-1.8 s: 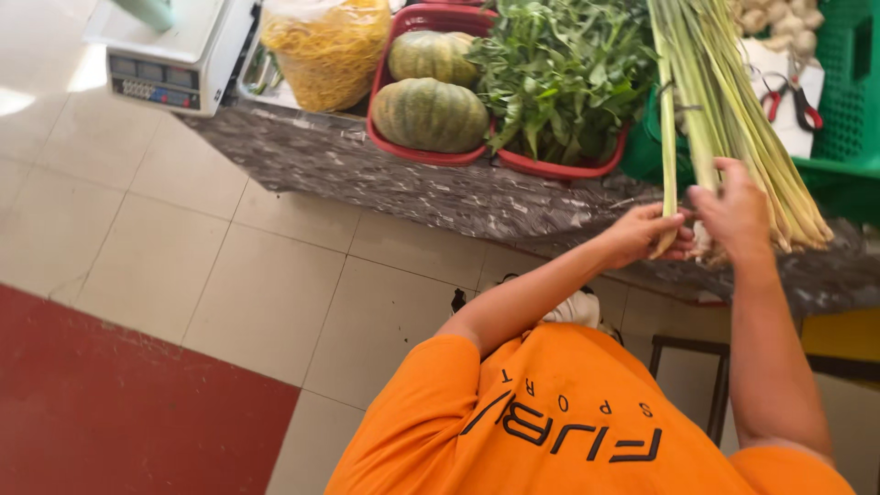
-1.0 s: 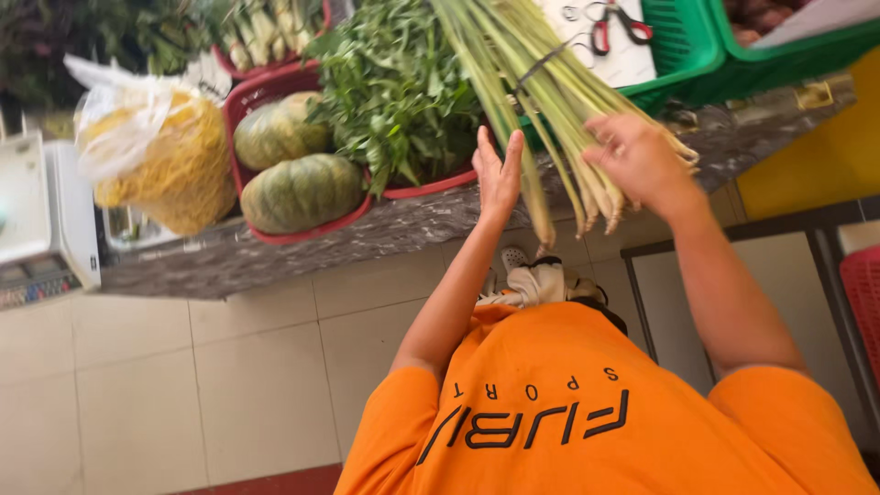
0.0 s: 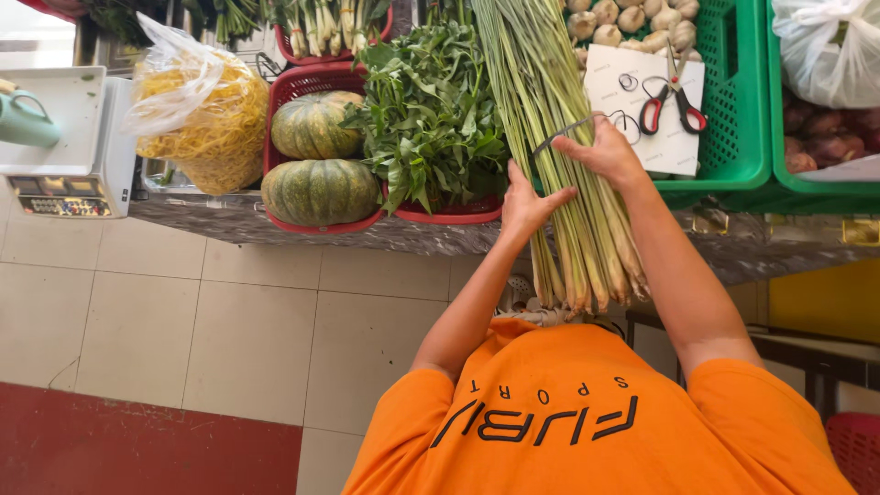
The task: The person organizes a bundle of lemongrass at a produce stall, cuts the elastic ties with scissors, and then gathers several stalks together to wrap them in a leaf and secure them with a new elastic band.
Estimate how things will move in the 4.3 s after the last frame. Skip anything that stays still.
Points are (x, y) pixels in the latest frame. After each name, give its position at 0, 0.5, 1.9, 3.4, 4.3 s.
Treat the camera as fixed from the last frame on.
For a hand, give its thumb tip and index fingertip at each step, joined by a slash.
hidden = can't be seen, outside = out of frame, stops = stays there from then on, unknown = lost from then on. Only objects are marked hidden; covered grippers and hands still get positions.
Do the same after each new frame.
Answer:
large lemongrass bundle: (561, 131) (532, 142) (617, 94) (569, 120) (666, 141)
left hand: (573, 189)/(504, 156) (554, 198)/(521, 174) (607, 173)/(576, 128) (521, 201)/(517, 175) (657, 220)/(655, 178)
right hand: (563, 140)/(580, 122) (528, 161)/(544, 123) (624, 114)/(625, 106) (628, 186)/(638, 180) outside

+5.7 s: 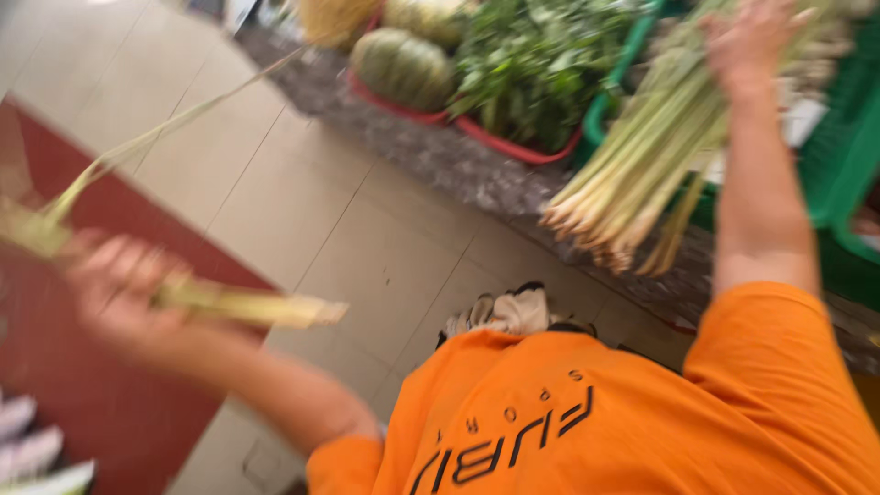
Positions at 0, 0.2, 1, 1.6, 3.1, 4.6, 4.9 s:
large lemongrass bundle: (681, 117) (650, 179) stops
small bunch of lemongrass stalks: (151, 282) (227, 204) (264, 185) (272, 239) (272, 233) (302, 296) (282, 272)
left hand: (112, 259)/(105, 240) (178, 193)/(174, 197) (218, 183)/(230, 163) (270, 259)/(268, 246) (285, 225)/(281, 200) (271, 283)/(288, 271) (255, 253)/(274, 255)
right hand: (703, 19)/outside (554, 54)/(569, 38) (281, 191)/(274, 182) (292, 232)/(299, 230) (278, 231)/(253, 216) (271, 284)/(288, 284) (294, 274)/(292, 266)

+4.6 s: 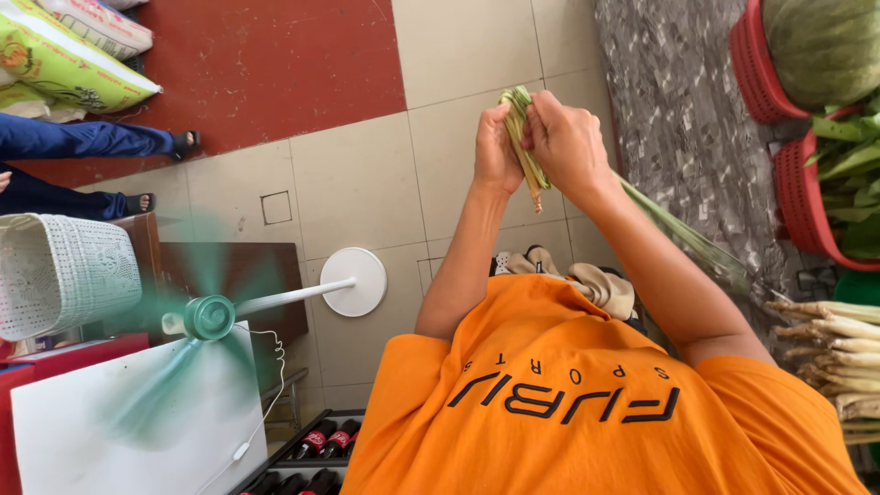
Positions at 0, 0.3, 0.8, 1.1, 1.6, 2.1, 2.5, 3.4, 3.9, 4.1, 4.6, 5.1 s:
small bunch of lemongrass stalks: (525, 144) (524, 103) (519, 133) (534, 123) (533, 117) (523, 106) (565, 143) (792, 184) (693, 119) (660, 104) (614, 170) (658, 171)
left hand: (507, 103)/(529, 108) (516, 59)/(523, 78) (524, 164)/(546, 79) (550, 147)/(534, 132) (541, 89)/(554, 90) (514, 79)/(500, 72) (561, 179)/(577, 98) (801, 166)/(815, 155) (689, 106)/(712, 107) (659, 91)/(675, 88) (610, 182)/(604, 167) (623, 171)/(624, 158)
right hand: (527, 109)/(536, 124) (541, 119)/(548, 110) (529, 146)/(544, 148) (577, 114)/(580, 117) (559, 90)/(557, 95) (539, 117)/(551, 99) (552, 164)/(566, 136) (877, 174)/outside (696, 158)/(749, 113) (665, 142)/(697, 105) (710, 165)/(720, 176) (746, 129)/(727, 127)

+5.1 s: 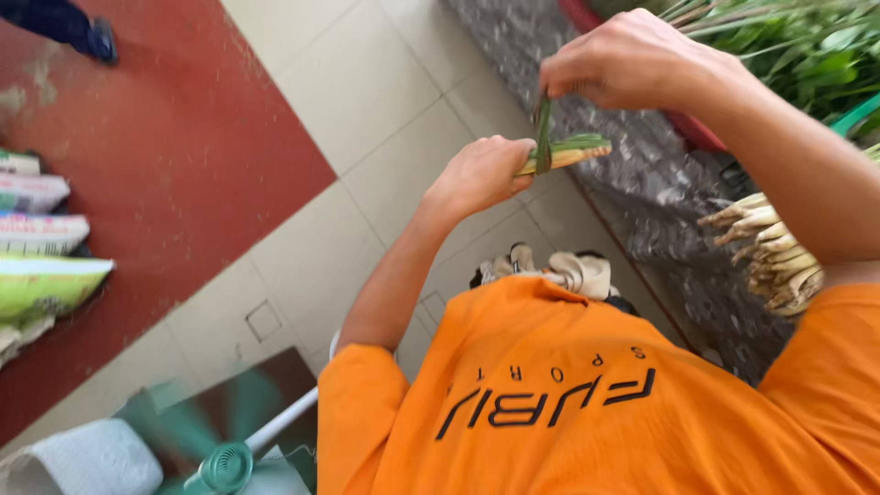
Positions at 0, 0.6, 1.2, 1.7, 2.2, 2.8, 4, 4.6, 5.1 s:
small bunch of lemongrass stalks: (543, 157) (543, 124) (504, 74) (515, 103) (543, 138) (535, 183) (571, 107) (532, 138) (528, 129)
left hand: (515, 169)/(511, 156) (529, 144)/(525, 123) (492, 107)/(478, 105) (510, 127)/(500, 129) (535, 173)/(533, 159) (551, 190)/(544, 179) (566, 161)/(540, 105) (507, 135)/(540, 101) (543, 137)/(540, 135)
right hand: (592, 91)/(576, 96) (557, 113)/(546, 103) (535, 136)/(534, 132) (524, 140)/(534, 147) (545, 136)/(553, 155) (561, 194)/(562, 187) (555, 129)/(557, 116) (535, 166)/(521, 132) (549, 179)/(546, 118)

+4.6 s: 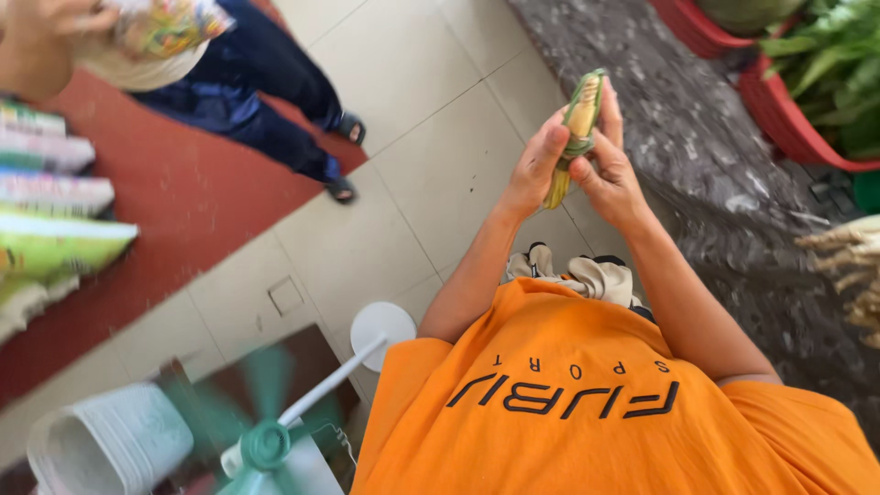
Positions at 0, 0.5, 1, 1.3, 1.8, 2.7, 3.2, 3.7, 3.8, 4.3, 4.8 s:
small bunch of lemongrass stalks: (576, 135) (570, 124) (758, 146) (805, 180) (815, 187) (799, 165) (835, 152) (846, 227) (864, 195) (812, 117) (878, 200)
black elastic band: hidden hidden hidden hidden outside outside (800, 228) outside outside (867, 186) hidden
left hand: (551, 131)/(587, 95) (586, 133)/(581, 131) (773, 154)/(768, 155) (809, 211)/(825, 177) (803, 222)/(824, 170) (780, 206)/(802, 143) (835, 190)/(846, 132) (789, 244)/(868, 200) (771, 204)/(834, 163) (815, 154)/(839, 107) (846, 226)/outside
right hand: (578, 165)/(563, 127) (592, 179)/(595, 115) outside outside outside outside (788, 290)/(796, 287) outside outside (868, 247)/(878, 256) outside

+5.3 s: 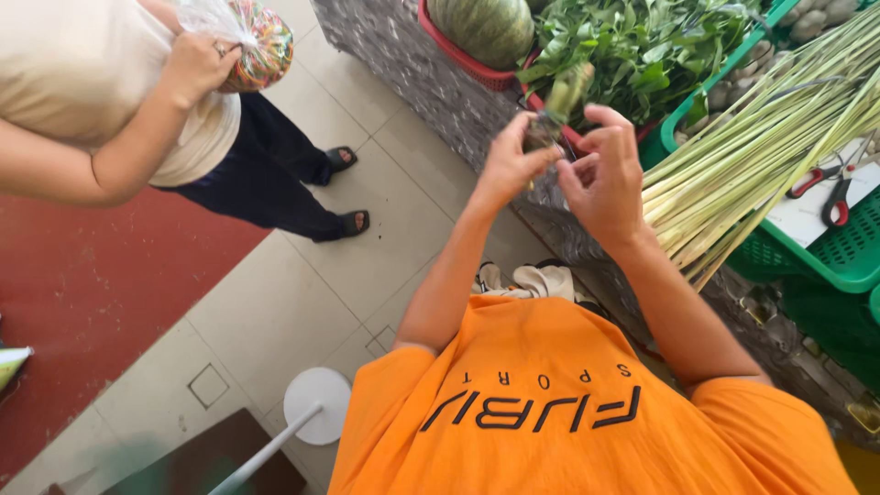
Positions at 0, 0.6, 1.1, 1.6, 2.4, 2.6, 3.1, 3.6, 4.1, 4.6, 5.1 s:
small bunch of lemongrass stalks: (550, 121) (541, 143) (574, 182) (564, 142) (864, 229) (867, 184) (572, 114) (423, 47) outside outside outside
left hand: (563, 151)/(553, 125) (533, 163)/(561, 140) (567, 199)/(568, 174) (555, 131)/(576, 144) (626, 206)/(634, 188) (634, 206)/(634, 182) (561, 157)/(582, 167) (452, 90)/(448, 80) (434, 78)/(416, 31) (355, 103)/(347, 86) (343, 111)/(337, 96)
right hand: (562, 160)/(584, 140) (659, 187)/(644, 219) (583, 208)/(584, 173) (631, 195)/(653, 171) outside outside (678, 169)/(668, 136) (536, 106)/(528, 92) (454, 25)/(457, 24) outside outside

